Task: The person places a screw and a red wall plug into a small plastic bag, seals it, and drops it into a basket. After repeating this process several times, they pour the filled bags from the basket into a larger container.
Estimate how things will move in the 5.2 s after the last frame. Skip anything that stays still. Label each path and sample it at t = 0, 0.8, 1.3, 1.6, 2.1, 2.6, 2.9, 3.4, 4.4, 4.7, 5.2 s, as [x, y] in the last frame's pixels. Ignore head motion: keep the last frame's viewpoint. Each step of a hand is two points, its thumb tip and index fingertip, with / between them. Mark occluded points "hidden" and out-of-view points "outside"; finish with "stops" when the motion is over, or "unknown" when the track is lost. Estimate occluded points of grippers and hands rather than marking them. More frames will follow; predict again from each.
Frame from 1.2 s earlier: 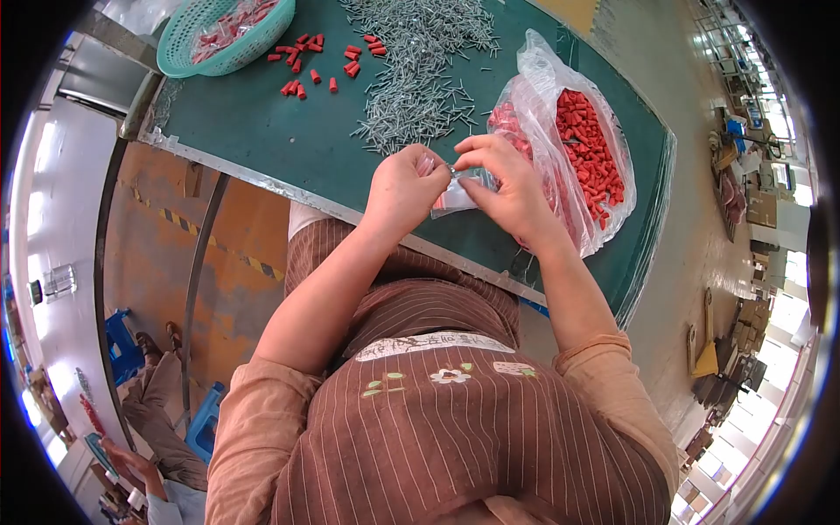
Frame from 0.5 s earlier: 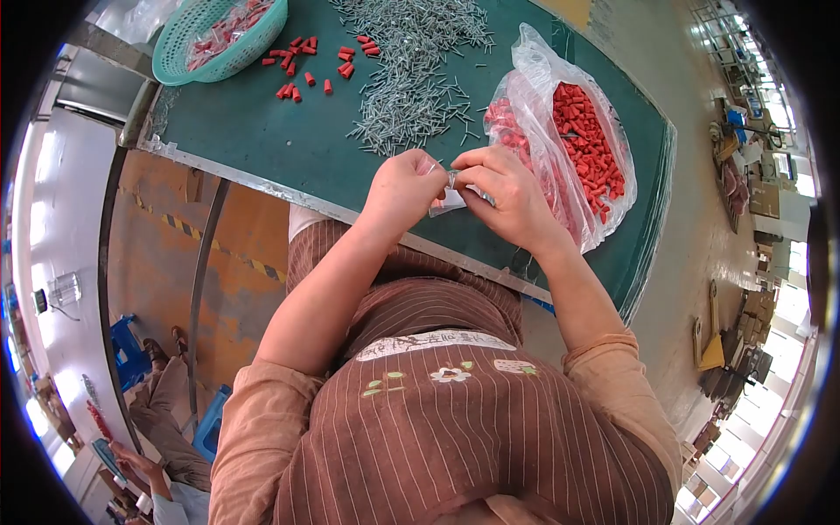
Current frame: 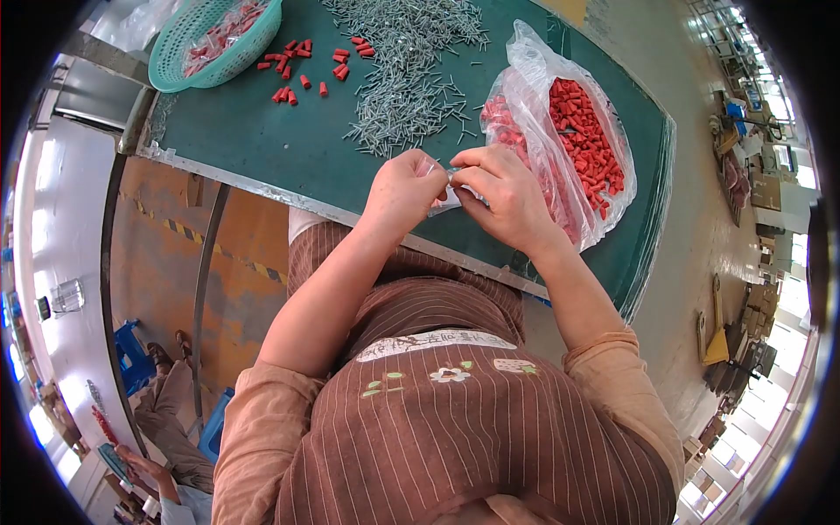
small clear plastic bag: [445, 177] [423, 155] [411, 150] [461, 171] [472, 182] [464, 185] [469, 188] [462, 182] [469, 187] stops
red wall plug: hidden hidden [584, 128] [483, 171] [469, 179] [459, 196] [461, 198] [463, 197] [467, 194] [469, 188] [467, 186]
left hand: [440, 176]/[438, 182] [403, 145]/[397, 150] [392, 142]/[390, 150] [459, 164]/[452, 165] [460, 175]/[453, 180] [460, 178]/[456, 182] [461, 178]/[463, 180] [463, 183]/[458, 175] [459, 188]/[452, 190] [462, 182]/[456, 182] [458, 175]/[457, 177]
right hand: [467, 192]/[462, 179] [564, 144]/[565, 138] [588, 136]/[584, 121] [496, 182]/[491, 170] [503, 179]/[498, 172] [487, 192]/[483, 181] [486, 192]/[488, 182] [475, 183]/[479, 175] [489, 179]/[488, 172] stops

